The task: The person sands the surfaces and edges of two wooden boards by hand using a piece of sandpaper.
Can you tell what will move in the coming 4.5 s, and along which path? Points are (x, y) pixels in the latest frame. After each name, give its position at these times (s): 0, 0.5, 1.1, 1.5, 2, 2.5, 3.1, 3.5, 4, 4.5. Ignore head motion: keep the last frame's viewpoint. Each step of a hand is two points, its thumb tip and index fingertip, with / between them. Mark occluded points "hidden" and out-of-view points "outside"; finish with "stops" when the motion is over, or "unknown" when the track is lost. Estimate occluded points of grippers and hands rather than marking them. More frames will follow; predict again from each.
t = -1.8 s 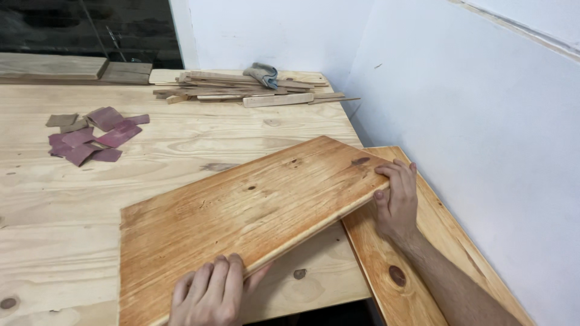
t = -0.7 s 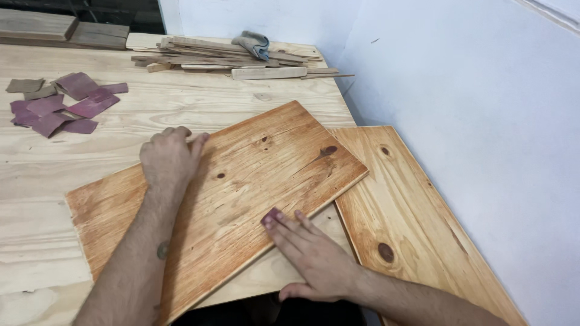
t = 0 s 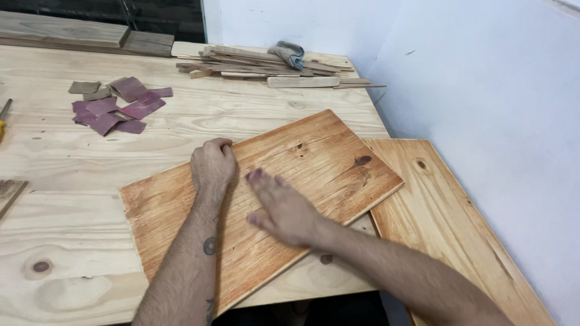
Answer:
small maroon sandpaper piece: (255, 175) (248, 204) (277, 161) (329, 122) (307, 188) (305, 225) (335, 220) (368, 199) (367, 179) (370, 155)
left hand: (224, 147)/(229, 144) (227, 147)/(232, 144) (238, 153)/(234, 147) (247, 158)/(236, 149) (251, 153)/(236, 146) (275, 170)/(261, 142) (273, 171)/(263, 144) (272, 171)/(263, 143) (272, 170)/(265, 147) (272, 170)/(264, 148)
right hand: (246, 221)/(248, 179) (246, 281)/(246, 205) (258, 213)/(269, 162) (301, 146)/(322, 123) (295, 240)/(301, 190) (298, 314)/(295, 234) (320, 293)/(329, 225) (345, 249)/(360, 199) (337, 220)/(356, 184) (348, 181)/(362, 157)

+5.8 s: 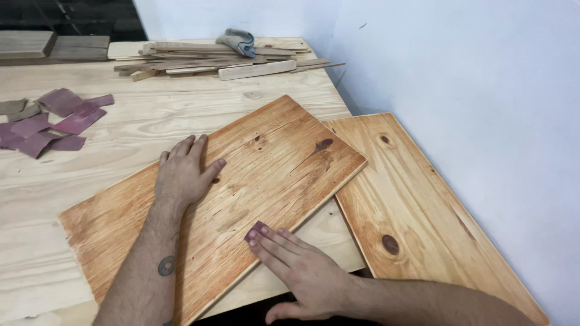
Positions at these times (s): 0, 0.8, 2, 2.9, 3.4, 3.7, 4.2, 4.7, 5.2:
orange-stained pine board: (220, 197) (225, 197) (223, 196) (217, 194) (219, 205) (217, 204) (215, 195) (193, 165) (228, 120)
small maroon sandpaper piece: (257, 233) (247, 119) (284, 199) (305, 193) (343, 157) (368, 149) (386, 145) stops
left hand: (223, 160)/(204, 136) (171, 147)/(178, 129) (206, 151)/(195, 138) (218, 157)/(193, 138) (301, 219)/(262, 177) (308, 237)/(273, 193) (269, 214)/(273, 192) (228, 162)/(257, 128) (234, 78)/(246, 19)
right hand: (264, 323)/(251, 243) (230, 152)/(244, 123) (288, 272)/(283, 205) (289, 257)/(295, 195) (335, 188)/(338, 157) (367, 160)/(364, 144) (374, 159)/(380, 140) stops

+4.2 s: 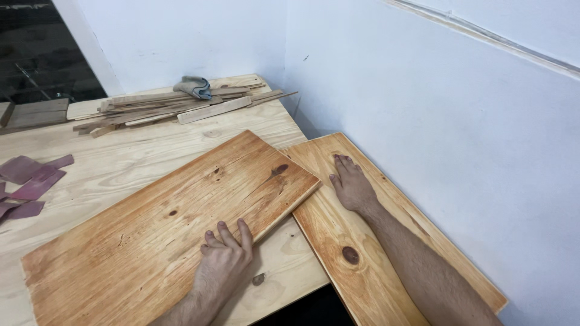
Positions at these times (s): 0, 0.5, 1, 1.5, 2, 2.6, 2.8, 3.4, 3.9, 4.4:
orange-stained pine board: (179, 233) (147, 208) (168, 163) (168, 178) (157, 174) (152, 171) (150, 172) (146, 171) (153, 172) (157, 171)
small maroon sandpaper piece: (341, 159) (341, 159) (342, 160) (337, 163) (288, 151) (176, 124) (190, 124) (217, 101) (220, 112) (266, 73)
left hand: (236, 243)/(237, 221) (183, 199)/(206, 165) (165, 127)/(170, 78) (186, 135)/(196, 99) (182, 146)/(137, 130) (170, 139)/(127, 118) (167, 146)/(130, 115) (170, 152)/(130, 110) (164, 154)/(132, 118) (170, 150)/(122, 125)
right hand: (331, 174)/(336, 156) (331, 174)/(337, 159) (333, 173)/(337, 157) (335, 166)/(336, 153) (337, 155)/(339, 154) (160, 179)/(163, 134) (176, 184)/(177, 133) (192, 164)/(202, 115) (200, 171)/(209, 120) (230, 123)/(262, 75)

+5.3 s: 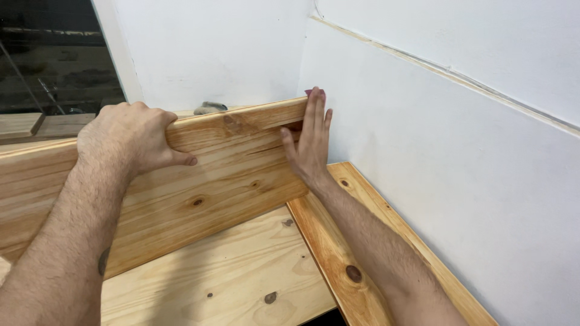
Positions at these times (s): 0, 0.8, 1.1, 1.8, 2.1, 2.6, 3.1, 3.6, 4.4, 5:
orange-stained pine board: (186, 180) (181, 177) (179, 174) (183, 174) (182, 173) (180, 173) (177, 176) (173, 180) (188, 176) (197, 226)
small maroon sandpaper piece: (314, 93) (243, 160) (271, 147) (297, 142) (255, 174) (232, 147) (214, 155) (210, 180) (291, 166) (304, 158)
left hand: (201, 164)/(161, 140) (200, 155)/(177, 121) (201, 153)/(176, 118) (201, 157)/(174, 119) (199, 155)/(171, 118) (198, 157)/(174, 121) (199, 160)/(173, 126) (202, 155)/(172, 126) (211, 151)/(166, 136) (219, 216)/(217, 220)
right hand: (284, 127)/(315, 92) (238, 204)/(238, 162) (243, 193)/(268, 145) (262, 176)/(300, 136) (239, 223)/(245, 175) (223, 200)/(221, 152) (209, 204)/(199, 163) (208, 231)/(200, 188) (259, 192)/(299, 162) (268, 208)/(303, 174)

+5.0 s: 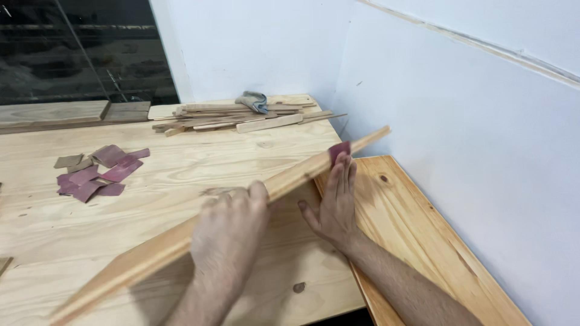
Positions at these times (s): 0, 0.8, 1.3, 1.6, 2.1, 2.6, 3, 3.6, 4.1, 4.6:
orange-stained pine board: (231, 212) (230, 237) (232, 228) (230, 229) (229, 233) (228, 235) (228, 243) (233, 246) stops
small maroon sandpaper piece: (340, 151) (223, 176) (232, 174) (257, 182) (290, 221) (343, 226) (283, 243) (255, 239) (205, 259) (241, 186)
left hand: (252, 204)/(250, 208) (243, 278)/(247, 251) (247, 189)/(226, 162) (267, 199)/(268, 198) (242, 194)/(229, 173) (244, 206)/(233, 181) (244, 215)/(233, 187) (238, 203)/(236, 189) (204, 198)/(206, 177) (197, 203)/(209, 186)
right hand: (300, 200)/(338, 167) (290, 270)/(289, 238) (289, 269)/(291, 242) (292, 268)/(293, 242) (290, 274)/(288, 224) (327, 275)/(340, 226) (276, 315)/(281, 246) (258, 292)/(252, 244) outside/(203, 264) (225, 223)/(237, 185)

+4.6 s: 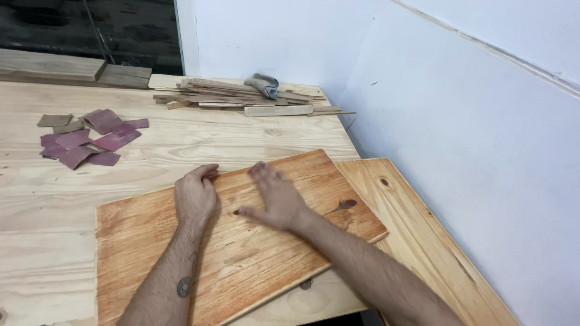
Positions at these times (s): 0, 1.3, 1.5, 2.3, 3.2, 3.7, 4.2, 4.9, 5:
orange-stained pine board: (237, 232) (224, 231) (223, 232) (226, 231) (234, 232) (231, 231) (233, 232) stops
small maroon sandpaper piece: (258, 170) (354, 235) (370, 209) (299, 238) (252, 245) (234, 263) (298, 157) (287, 155) (267, 170)
left hand: (203, 182)/(217, 166) (219, 181)/(223, 177) (217, 181)/(221, 174) (227, 184)/(222, 167) (230, 186)/(226, 170) (227, 184)/(224, 168) (228, 179)/(225, 171) (211, 174)/(206, 154) (212, 174)/(208, 155)
right hand: (238, 207)/(249, 168) (316, 301)/(347, 238) (337, 244)/(366, 206) (285, 324)/(287, 245) (246, 322)/(246, 256) outside/(227, 271) (266, 184)/(291, 161) (260, 177)/(286, 156) (239, 212)/(261, 175)

